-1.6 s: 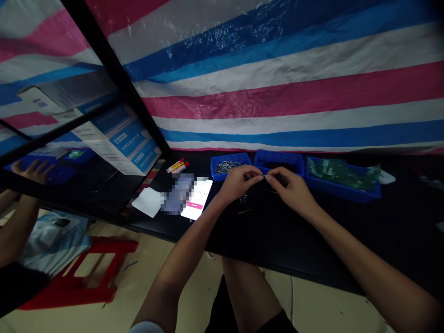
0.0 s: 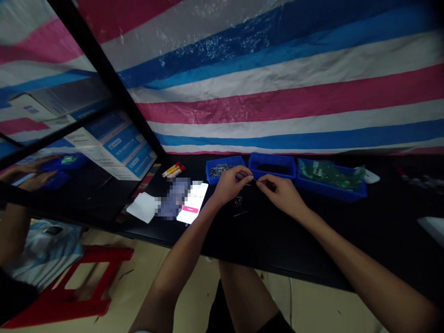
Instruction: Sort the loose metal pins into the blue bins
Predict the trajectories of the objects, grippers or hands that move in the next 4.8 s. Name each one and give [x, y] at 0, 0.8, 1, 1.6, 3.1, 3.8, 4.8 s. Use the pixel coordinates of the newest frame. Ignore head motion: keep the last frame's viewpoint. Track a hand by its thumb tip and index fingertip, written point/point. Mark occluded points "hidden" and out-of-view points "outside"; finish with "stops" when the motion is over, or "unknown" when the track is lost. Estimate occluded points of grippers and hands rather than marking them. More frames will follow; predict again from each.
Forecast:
left hand: [252, 177]/[253, 175] [241, 167]/[243, 164] [243, 168]/[245, 167] [255, 178]/[257, 179] [251, 173]/[250, 171] [246, 169]/[246, 170] [251, 174]/[251, 175]
right hand: [258, 183]/[257, 185] [260, 191]/[260, 193] [259, 188]/[253, 186] [260, 180]/[262, 178] [250, 202]/[243, 199] [256, 199]/[251, 202] [258, 189]/[256, 186]

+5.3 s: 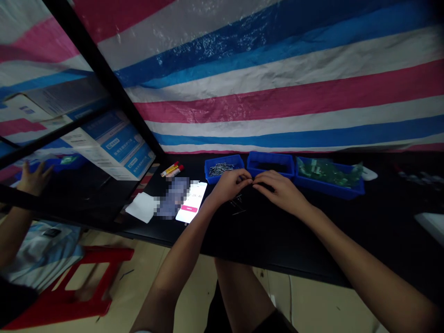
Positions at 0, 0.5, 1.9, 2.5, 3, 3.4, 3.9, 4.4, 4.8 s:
left hand: [252, 182]/[253, 181] [251, 182]/[251, 181] [250, 183]/[253, 181] [241, 166]/[243, 161] [243, 167]/[245, 162] [245, 170]/[247, 165] [255, 176]/[253, 178] [251, 171]/[250, 174] [252, 175]/[251, 176]
right hand: [256, 187]/[252, 187] [270, 173]/[266, 167] [260, 188]/[251, 188] [257, 185]/[249, 176] [256, 193]/[248, 192] [258, 187]/[254, 185] [257, 190]/[251, 182] [255, 188]/[254, 185] [264, 179]/[260, 178]

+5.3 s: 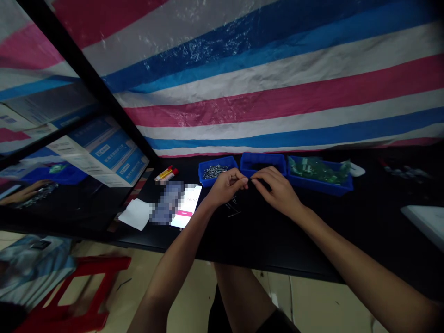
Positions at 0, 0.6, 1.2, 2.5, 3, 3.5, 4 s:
thin metal pin: [250, 179] [251, 177] [250, 184] [249, 188] [250, 188] [250, 180] [230, 164]
left hand: [250, 180]/[245, 183] [251, 179]/[247, 184] [250, 190]/[252, 183] [254, 193]/[251, 189] [254, 192]/[251, 188] [249, 183]/[250, 185] [229, 167]/[228, 164]
right hand: [254, 182]/[250, 181] [255, 177]/[254, 174] [248, 185]/[251, 190] [246, 190]/[252, 193] [245, 190]/[252, 193] [251, 178]/[253, 180] [245, 187]/[243, 183]

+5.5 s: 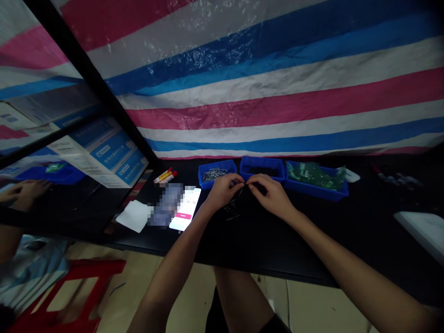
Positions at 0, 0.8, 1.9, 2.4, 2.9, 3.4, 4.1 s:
left hand: [244, 185]/[246, 183] [241, 198]/[236, 196] [244, 182]/[245, 177] [241, 179]/[244, 170] [241, 180]/[244, 172] [242, 182]/[246, 174] [251, 188]/[253, 182]
right hand: [252, 186]/[247, 186] [263, 176]/[260, 175] [251, 189]/[243, 186] [259, 181]/[254, 178] [255, 191]/[256, 189] [257, 191]/[258, 189] [249, 184]/[252, 192]

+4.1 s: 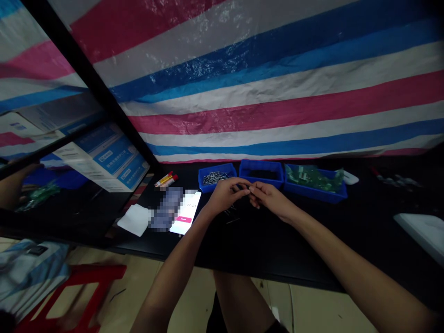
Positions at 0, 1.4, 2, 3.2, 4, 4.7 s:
right hand: [247, 187]/[251, 195] [254, 190]/[246, 187] [254, 190]/[246, 187] [251, 188]/[249, 189] [251, 189]/[247, 183] [252, 190]/[247, 184]

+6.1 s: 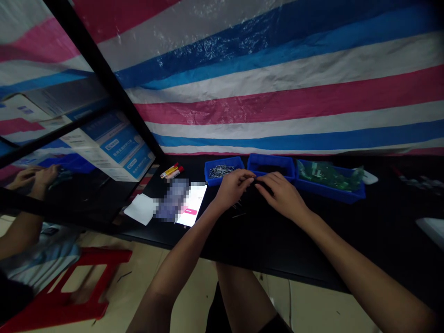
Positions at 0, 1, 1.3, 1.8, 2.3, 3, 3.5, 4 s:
thin metal pin: [255, 179] [257, 177] [267, 167] hidden hidden hidden hidden hidden
left hand: [254, 180]/[256, 176] [254, 177]/[253, 177] [252, 174]/[250, 168] [251, 175]/[251, 171] [253, 176]/[253, 173] stops
right hand: [258, 187]/[253, 182] [265, 181]/[262, 178] [276, 172]/[276, 173] [251, 198]/[243, 193] [254, 198]/[245, 197] [249, 203]/[243, 201] [248, 203]/[243, 202] [251, 198]/[247, 200]

